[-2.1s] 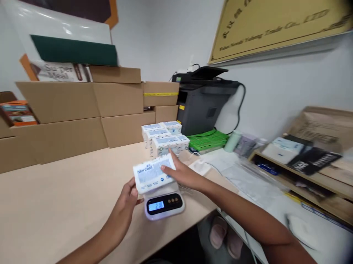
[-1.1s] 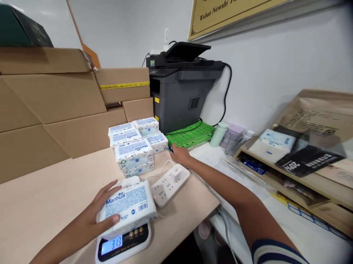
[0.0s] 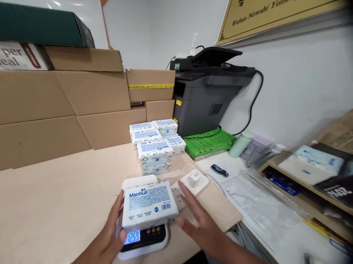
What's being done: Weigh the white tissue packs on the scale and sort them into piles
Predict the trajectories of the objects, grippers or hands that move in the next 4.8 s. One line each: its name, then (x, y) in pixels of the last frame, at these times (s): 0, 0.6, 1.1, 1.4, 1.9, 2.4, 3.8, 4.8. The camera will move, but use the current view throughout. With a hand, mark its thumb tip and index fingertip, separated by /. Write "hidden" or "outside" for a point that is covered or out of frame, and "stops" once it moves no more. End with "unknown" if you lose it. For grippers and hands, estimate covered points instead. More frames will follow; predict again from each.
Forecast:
white Manhua tissue pack: (149, 206) (199, 121) (171, 133) (171, 134) (174, 140) stops
white digital scale: (142, 226) (142, 226) (142, 226) (142, 226) (142, 226) (144, 215) (144, 217) (143, 228)
left hand: (129, 227)/(124, 190) (193, 129)/(186, 117) (154, 134)/(148, 130) (153, 132)/(149, 130) (104, 190)/(110, 177) unknown
right hand: (179, 215)/(178, 181) (201, 124)/(205, 113) (174, 135)/(174, 128) (173, 134)/(174, 127) (141, 227)/(133, 194) (150, 195)/(160, 175) (148, 201)/(151, 188) (167, 158)/(175, 143)

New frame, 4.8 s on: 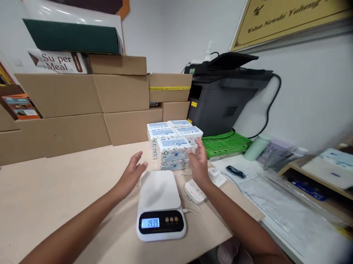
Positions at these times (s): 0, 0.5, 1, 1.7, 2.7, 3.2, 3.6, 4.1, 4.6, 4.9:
white Manhua tissue pack: (175, 148) (175, 155) (164, 184) (164, 182) stops
left hand: (148, 162)/(144, 153) (160, 175)/(156, 145) (135, 186)/(150, 170) (142, 186)/(150, 172) (137, 186)/(148, 172) unknown
right hand: (187, 152)/(193, 140) (186, 171)/(181, 150) (177, 181)/(168, 163) (177, 181)/(172, 165) (190, 187)/(189, 156) (195, 178)/(199, 154) (192, 178)/(197, 155) (190, 178)/(192, 159) (190, 178)/(189, 160) (187, 179)/(184, 162)

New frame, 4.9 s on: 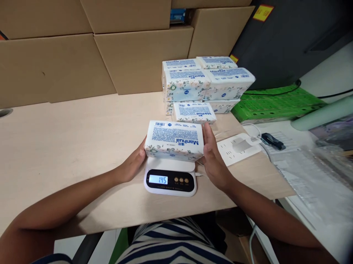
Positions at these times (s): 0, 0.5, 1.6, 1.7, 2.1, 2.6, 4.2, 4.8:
white Manhua tissue pack: (174, 140) (176, 139) (175, 140) (175, 139) (175, 139) (175, 139) (126, 124) (79, 113)
left hand: (141, 148)/(158, 129) (142, 148)/(155, 127) (139, 148)/(153, 127) (138, 147)/(151, 126) unknown
right hand: (206, 142)/(205, 120) (207, 140)/(202, 120) (211, 148)/(212, 114) (211, 146)/(215, 113) (214, 142)/(219, 114) (213, 141)/(217, 116) unknown

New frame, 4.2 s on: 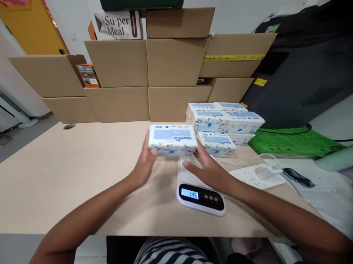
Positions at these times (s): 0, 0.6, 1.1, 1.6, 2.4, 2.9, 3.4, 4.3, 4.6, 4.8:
white Manhua tissue pack: (173, 139) (123, 130) (117, 129) (112, 125) (103, 120) stops
white Manhua tissue pack: (217, 144) (217, 144) (217, 144) (217, 144) (217, 144) (217, 144) (208, 140) (195, 163) (197, 165) (198, 165)
left hand: (158, 148)/(151, 128) (123, 146)/(112, 138) (121, 147)/(112, 140) (123, 147)/(113, 140) (118, 139)/(109, 133) (145, 142)/(140, 130) (215, 126)/(217, 130) (174, 146)/(174, 141) (185, 146)/(196, 144) (186, 145)/(197, 144)

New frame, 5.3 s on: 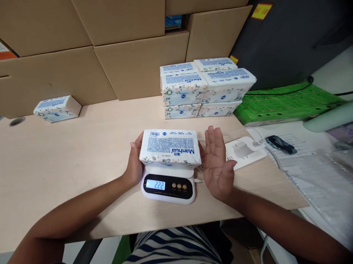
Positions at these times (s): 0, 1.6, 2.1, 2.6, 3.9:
white Manhua tissue pack: (170, 148) (60, 116) (43, 109) (52, 108) (17, 94)
left hand: (132, 138)/(157, 130) outside (6, 100)/(19, 100) (45, 114)/(37, 111) (137, 136)/(146, 130)

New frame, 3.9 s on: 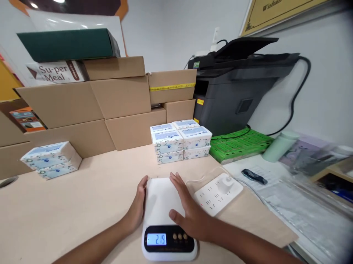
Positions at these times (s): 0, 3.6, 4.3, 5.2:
white Manhua tissue pack: (168, 141) (168, 190) (170, 186) (170, 186)
left hand: (140, 184)/(146, 176) (143, 208)/(148, 180) (130, 190)/(131, 167) (138, 196)/(139, 168)
right hand: (168, 217)/(170, 179) (177, 201)/(186, 173) (205, 183)/(207, 154) (210, 179)/(200, 158)

